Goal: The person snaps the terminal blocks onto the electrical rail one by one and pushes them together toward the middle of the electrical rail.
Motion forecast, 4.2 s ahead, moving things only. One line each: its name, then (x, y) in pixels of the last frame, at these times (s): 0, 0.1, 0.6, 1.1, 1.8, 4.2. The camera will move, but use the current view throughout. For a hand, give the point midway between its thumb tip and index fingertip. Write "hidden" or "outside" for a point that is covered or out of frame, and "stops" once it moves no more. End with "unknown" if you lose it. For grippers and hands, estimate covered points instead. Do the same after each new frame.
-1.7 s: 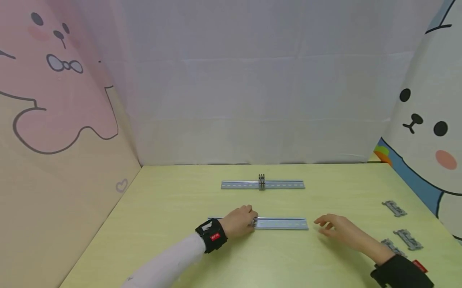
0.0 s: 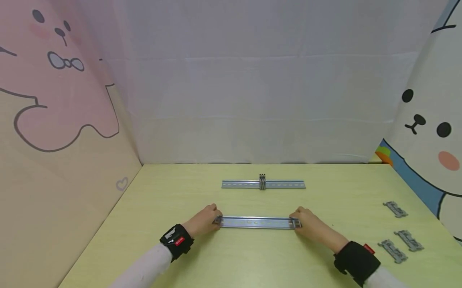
silver metal DIN rail: (258, 222) (258, 222) (261, 218) (266, 213) (268, 210) (272, 211)
left hand: (220, 223) (220, 223) (224, 220) (229, 215) (231, 212) (231, 211)
right hand: (292, 225) (292, 225) (295, 222) (298, 216) (299, 213) unknown

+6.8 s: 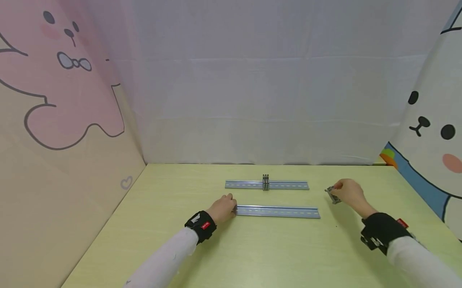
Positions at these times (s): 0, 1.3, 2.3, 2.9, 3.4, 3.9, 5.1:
gray terminal block: (334, 194) (275, 204) (251, 210) (248, 209) stops
right hand: (334, 191) (274, 201) (252, 208) (249, 207) (250, 205) stops

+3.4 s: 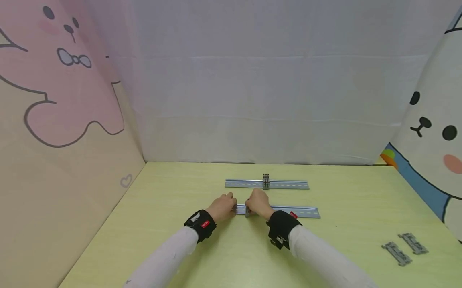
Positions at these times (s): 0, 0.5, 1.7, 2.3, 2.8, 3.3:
right hand: (250, 204) (248, 204) (250, 202) (276, 198) (308, 205) (330, 209)

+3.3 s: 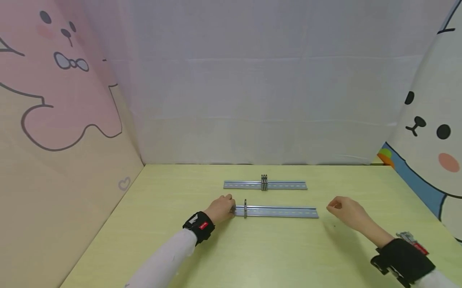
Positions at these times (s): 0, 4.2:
right hand: (328, 209) (347, 223)

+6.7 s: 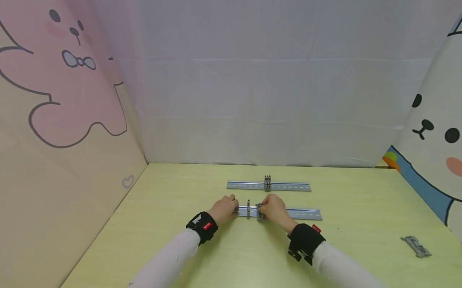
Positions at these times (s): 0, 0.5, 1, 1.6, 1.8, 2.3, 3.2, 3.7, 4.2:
right hand: (261, 208) (260, 208) (261, 207) (258, 205) (258, 205) (257, 204) (276, 204) (297, 203) (322, 204)

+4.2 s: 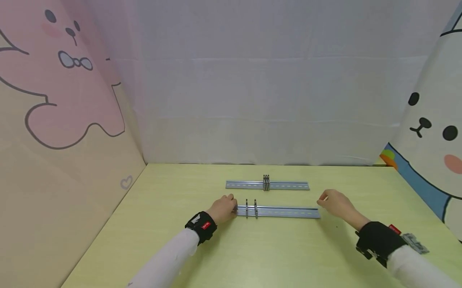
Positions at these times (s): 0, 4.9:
gray terminal block: (414, 243) (368, 224)
right hand: (319, 203) (367, 219)

